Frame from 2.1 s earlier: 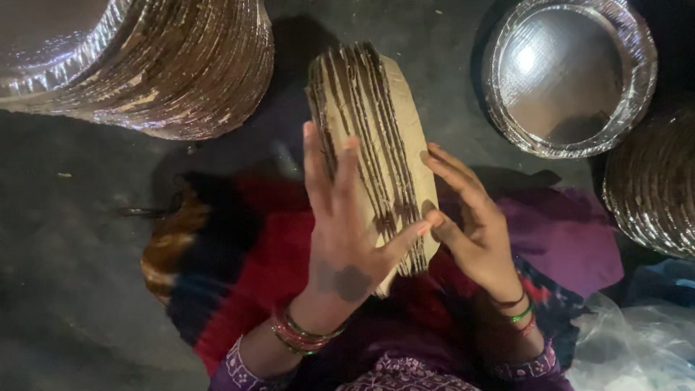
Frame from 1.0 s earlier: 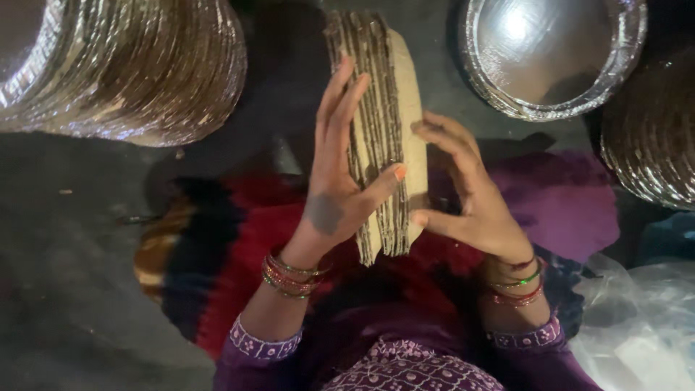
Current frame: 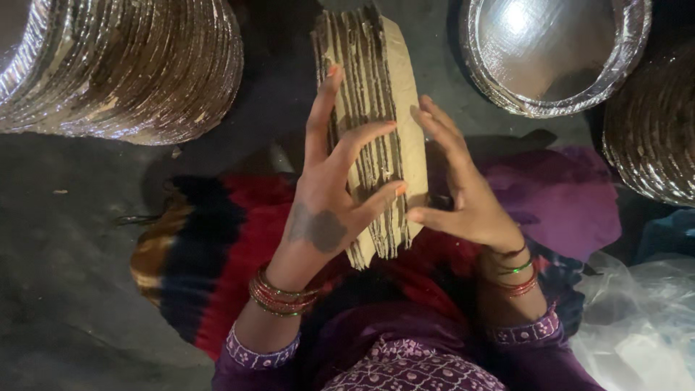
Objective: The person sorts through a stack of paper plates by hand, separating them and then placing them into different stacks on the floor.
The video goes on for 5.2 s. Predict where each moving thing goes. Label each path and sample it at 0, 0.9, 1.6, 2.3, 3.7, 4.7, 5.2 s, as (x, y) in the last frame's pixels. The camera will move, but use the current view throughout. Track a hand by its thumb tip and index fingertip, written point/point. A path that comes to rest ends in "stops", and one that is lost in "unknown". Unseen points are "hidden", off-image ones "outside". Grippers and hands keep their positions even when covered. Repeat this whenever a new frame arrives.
thick bundle of silver paper plates: (369, 133) (371, 134) (381, 134) (389, 132) (386, 125) (395, 125) (394, 125)
left hand: (405, 187)/(391, 126) (394, 185)/(382, 146) (392, 164)/(381, 109) (388, 161)/(325, 81) (366, 145)/(343, 92) (382, 147)/(345, 92) (383, 157)/(350, 91)
right hand: (405, 219)/(422, 118) (435, 194)/(459, 113) (454, 169)/(465, 163) (428, 165)/(420, 177) (429, 171)/(391, 179) (411, 188)/(433, 158) (418, 173)/(429, 165)

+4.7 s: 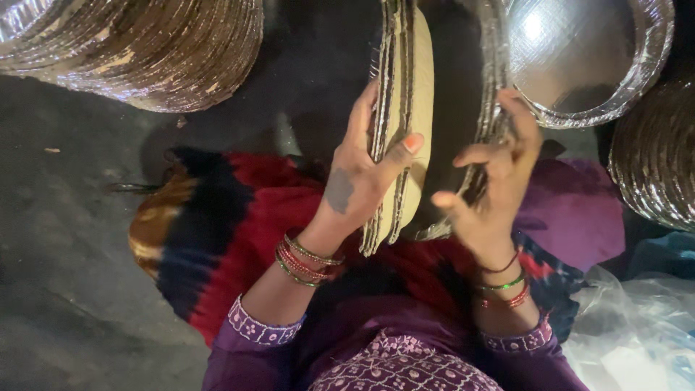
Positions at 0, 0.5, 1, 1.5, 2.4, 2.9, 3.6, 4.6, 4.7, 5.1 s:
thick bundle of silver paper plates: (432, 119) (429, 120) (418, 115) (432, 116) (427, 115) (433, 114) (431, 109) (501, 80) outside outside
left hand: (417, 140)/(382, 79) (416, 151)/(389, 78) (398, 134)/(367, 66) (405, 129)/(385, 74) (393, 130)/(373, 71) (408, 130)/(378, 74) (368, 110)/(392, 84) (493, 221)/(534, 169) (479, 221)/(522, 164) (207, 59)/outside
right hand: (443, 186)/(464, 158) (446, 172)/(458, 165) (433, 184)/(402, 187) (415, 201)/(442, 169) (441, 175)/(414, 182) (462, 167)/(426, 173) (424, 171)/(405, 186) (419, 118)/(409, 115) (435, 45)/(416, 40) outside

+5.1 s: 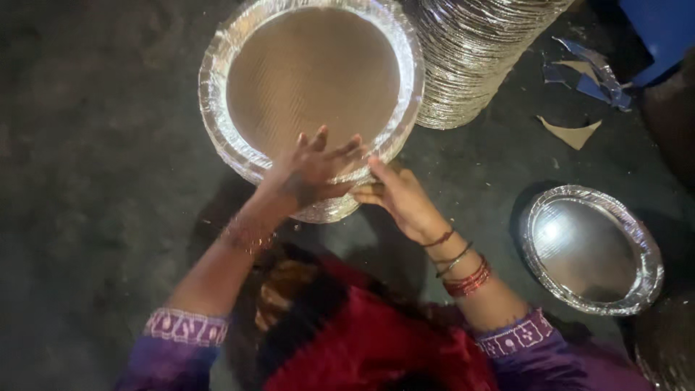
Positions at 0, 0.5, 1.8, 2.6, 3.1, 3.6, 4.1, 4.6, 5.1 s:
thick bundle of silver paper plates: (313, 89) (309, 88) (375, 117) hidden hidden hidden hidden hidden hidden
small bundle of silver paper plates: (591, 250) (591, 250) (630, 224) (543, 229) (527, 224) (528, 230) (530, 232) stops
left hand: (351, 190)/(362, 148) (223, 92)/(221, 75) (492, 264)/(466, 217) (495, 297)/(469, 234) (487, 295)/(466, 237) (490, 293)/(474, 239) (481, 289)/(468, 237) stops
right hand: (375, 154)/(357, 158) (398, 93)/(420, 68) (531, 267)/(578, 242) (502, 290)/(505, 253) (497, 289)/(500, 261) (496, 292)/(498, 270) (499, 290)/(499, 278) (519, 304)/(526, 291) (519, 293)/(534, 277)

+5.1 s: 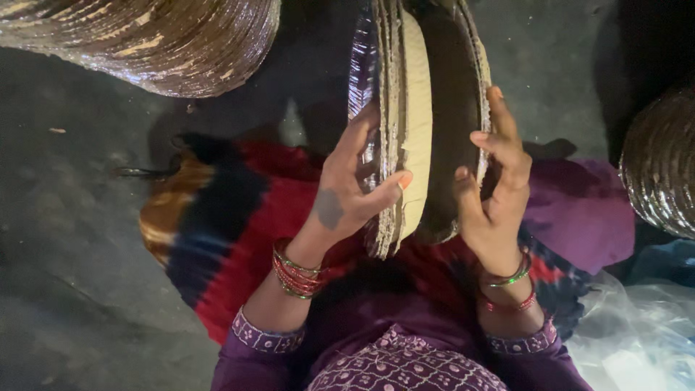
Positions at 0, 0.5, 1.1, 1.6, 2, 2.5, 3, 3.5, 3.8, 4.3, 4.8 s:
small bundle of silver paper plates: (415, 125) (417, 125) (408, 123) (409, 121) (410, 120) (412, 119) (412, 121) (415, 122) (419, 123) (421, 117) (357, 126)
left hand: (407, 177)/(389, 106) (412, 174)/(389, 111) (417, 182)/(398, 116) (418, 184)/(401, 112) (413, 183)/(393, 112) (409, 178)/(392, 109) (404, 167)/(403, 109) (410, 172)/(405, 116) (399, 167)/(395, 115) (379, 160)/(374, 108) (392, 167)/(356, 116)
right hand: (460, 168)/(478, 144) (456, 174)/(445, 184) (428, 199)/(426, 179) (407, 207)/(432, 178) (424, 197)/(433, 180) (446, 193)/(424, 203) (402, 219)/(437, 186) (422, 196)/(438, 190) (454, 187)/(462, 171) (456, 175)/(462, 163) (389, 213)/(388, 155)

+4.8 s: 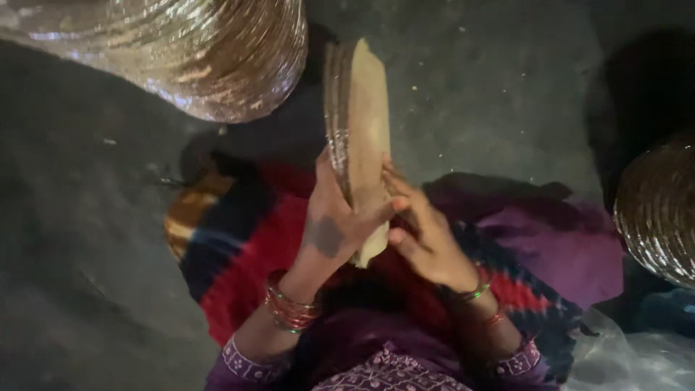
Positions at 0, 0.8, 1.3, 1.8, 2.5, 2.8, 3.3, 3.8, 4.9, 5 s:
small bundle of silver paper plates: (358, 150) (329, 137) (353, 143) (355, 92) stops
thin bundle of silver paper plates: hidden outside outside (372, 148) (387, 95) (399, 92) (397, 101) (411, 111) (574, 99) (576, 111)
left hand: (390, 188)/(359, 142) (352, 202)/(370, 181) (386, 207)/(385, 182) (377, 166)/(364, 117) (410, 195)/(404, 130) (419, 201)/(404, 122) (410, 201)/(407, 132) (386, 192)/(382, 135) (467, 225)/(509, 194) (466, 222)/(512, 197)
right hand: (386, 231)/(387, 178) outside outside (375, 240)/(409, 172) (444, 182)/(458, 139) (441, 178)/(415, 180) (452, 186)/(422, 180) (484, 160)/(504, 156) (563, 163)/(525, 134) (579, 158)/(547, 141)

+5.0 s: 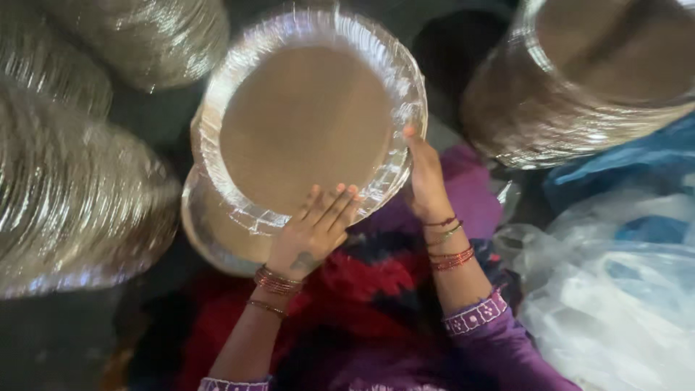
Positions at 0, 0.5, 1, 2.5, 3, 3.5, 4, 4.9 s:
small bundle of silver paper plates: (239, 223) (283, 196) (297, 179) outside outside outside stops
thin bundle of silver paper plates: (309, 125) (612, 7) (671, 16) (671, 16) (671, 16) hidden hidden hidden
tall stack of silver paper plates: (76, 201) (76, 201) (76, 201) (76, 201) (76, 201) (76, 201) (29, 199) outside
left hand: (347, 231)/(360, 195) (332, 214)/(349, 186) (292, 206)/(277, 188) outside (102, 166)/(48, 176) outside (77, 268)/(81, 284) outside
right hand: (411, 132)/(394, 128) (617, 121)/(656, 123) (599, 104)/(620, 113) (400, 188)/(390, 184) (382, 197)/(369, 176) (380, 232)/(385, 224) (376, 223)/(377, 211) (383, 224)/(393, 217)

